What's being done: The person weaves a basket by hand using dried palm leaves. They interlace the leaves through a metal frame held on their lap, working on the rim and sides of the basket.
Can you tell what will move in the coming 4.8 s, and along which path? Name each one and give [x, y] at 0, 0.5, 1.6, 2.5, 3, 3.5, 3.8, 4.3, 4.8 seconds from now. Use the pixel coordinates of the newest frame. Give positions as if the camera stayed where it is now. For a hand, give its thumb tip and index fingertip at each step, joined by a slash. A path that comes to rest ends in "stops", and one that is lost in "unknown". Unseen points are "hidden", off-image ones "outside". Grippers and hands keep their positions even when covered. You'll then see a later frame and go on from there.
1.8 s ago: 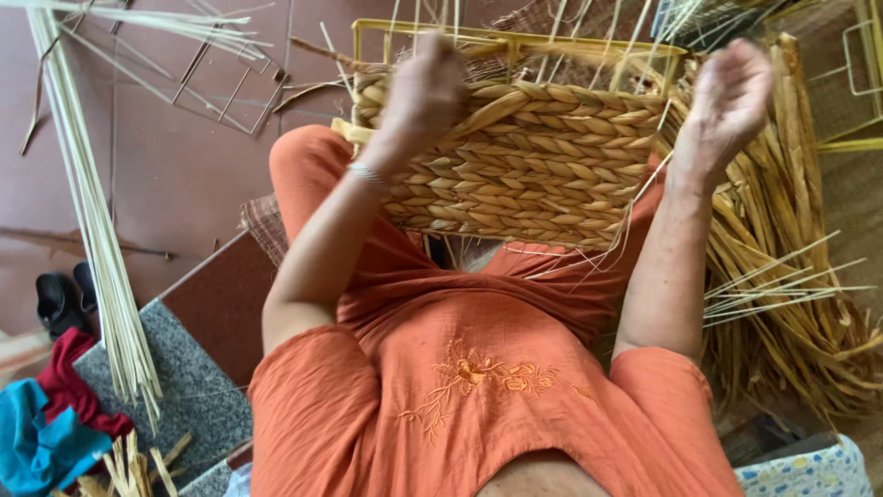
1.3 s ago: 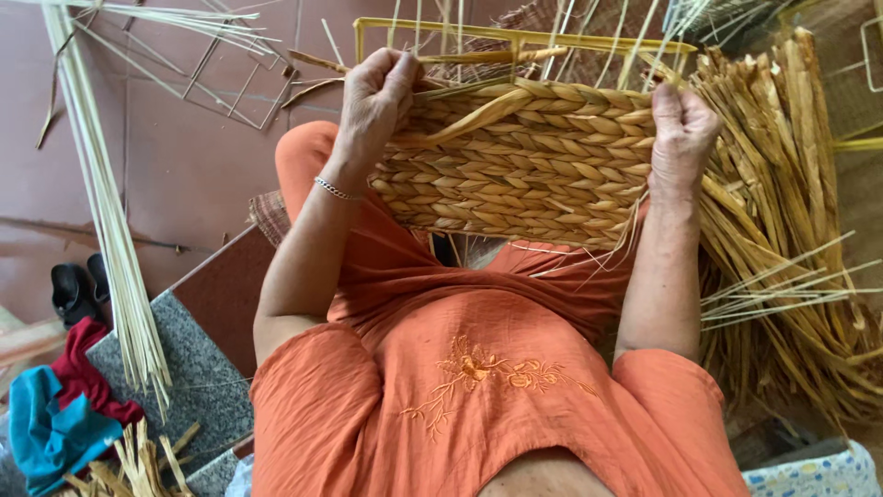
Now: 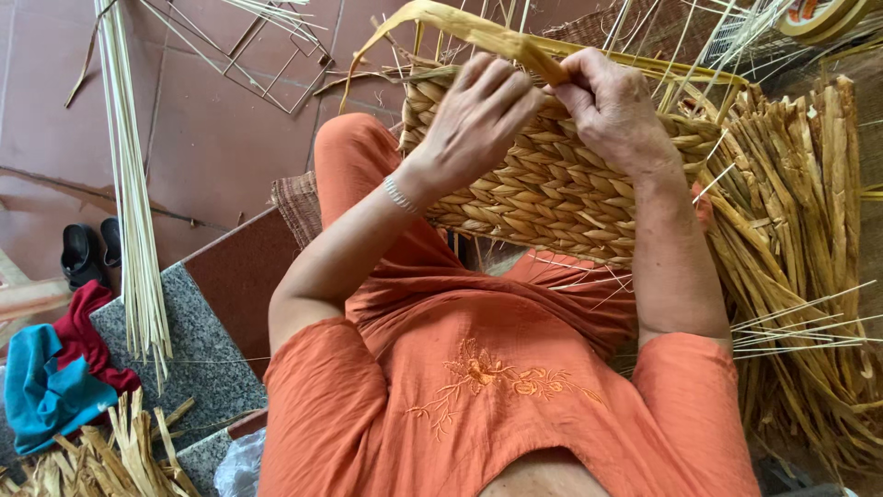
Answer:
woven basket on yellow metal frame: [559, 163] [561, 161] [555, 151] [560, 152] [568, 150] [572, 147] [570, 152] [565, 146] [560, 152]
dried palm leaf strip: [455, 22] [465, 56] [462, 80] [420, 77] [472, 120] [471, 118] [473, 117] outside [495, 7]
left hand: [507, 88]/[512, 86] [539, 48]/[535, 48] [440, 131]/[418, 130] [524, 32]/[515, 40] [475, 65]/[504, 71] [450, 74]/[449, 70] [449, 97]/[444, 84] [479, 67]/[492, 55] [483, 6]/[492, 13]
right hand: [560, 84]/[557, 80] [565, 85]/[559, 78] [548, 67]/[566, 35] [545, 72]/[538, 72] [527, 73]/[527, 72] [541, 57]/[544, 56] [524, 56]/[519, 55] [525, 70]/[526, 68] [530, 61]/[533, 59]

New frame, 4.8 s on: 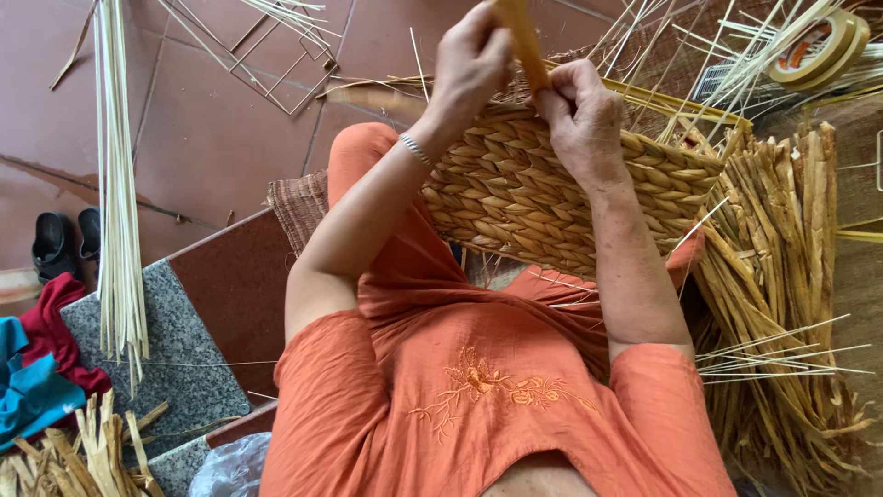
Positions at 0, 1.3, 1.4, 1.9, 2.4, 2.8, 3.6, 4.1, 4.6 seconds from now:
woven basket on yellow metal frame: [566, 173] [580, 173] [580, 172] [577, 175] [573, 171] [572, 172] [587, 175] [544, 168] [530, 161]
dried palm leaf strip: [517, 30] [461, 94] [469, 91] [491, 95] [407, 100] [459, 104] [474, 124] [453, 117] [453, 117]
left hand: [504, 28]/[511, 35] [454, 80]/[433, 68] [469, 107]/[446, 87] [471, 78]/[485, 70] [511, 59]/[514, 58] [485, 29]/[494, 37] [484, 102]/[457, 82] [421, 71]/[411, 83] [422, 64]/[411, 73]
right hand: [544, 84]/[547, 82] [534, 71]/[551, 62] [534, 70]/[549, 57] [509, 99]/[506, 90] [527, 85]/[526, 78] [523, 81]/[520, 80] [520, 72]/[517, 75] [758, 139]/[750, 139] [737, 207]/[738, 210]

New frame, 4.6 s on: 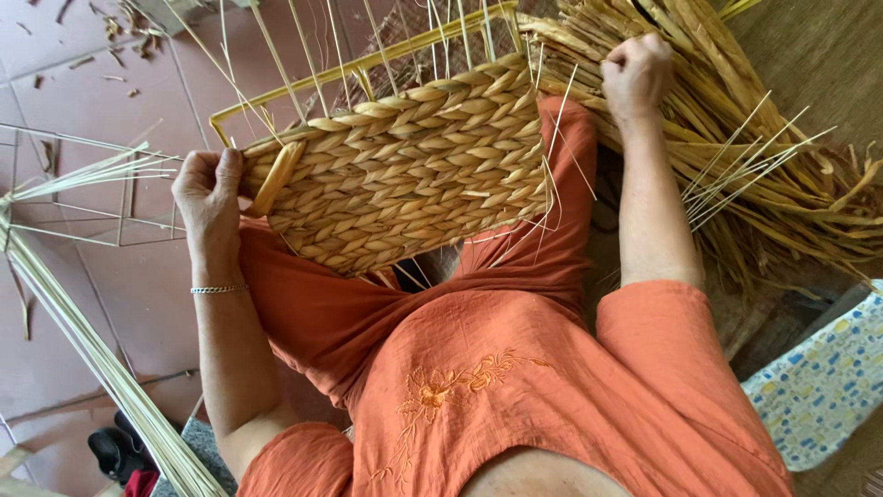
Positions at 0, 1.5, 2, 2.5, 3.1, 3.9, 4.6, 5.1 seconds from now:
woven basket on yellow metal frame: [397, 155] [414, 153] [414, 153] [394, 139] [395, 146] [373, 151] [392, 140] [391, 138]
dried palm leaf strip: [276, 177] [276, 177] [276, 177] [266, 182] [198, 180] [191, 146] [210, 96] [227, 159]
long dried palm leaf strip: hidden [241, 176] [173, 238] [100, 303] [298, 135] [237, 152] [271, 144] [271, 167]
left hand: [233, 151]/[233, 163] outside unknown
right hand: [616, 58]/[618, 61] [434, 141]/[444, 136] [387, 124]/[395, 125] [294, 108]/[290, 98] [305, 109]/[307, 111] [287, 131]/[276, 123] [281, 101]/[276, 93] [275, 122]/[277, 126]

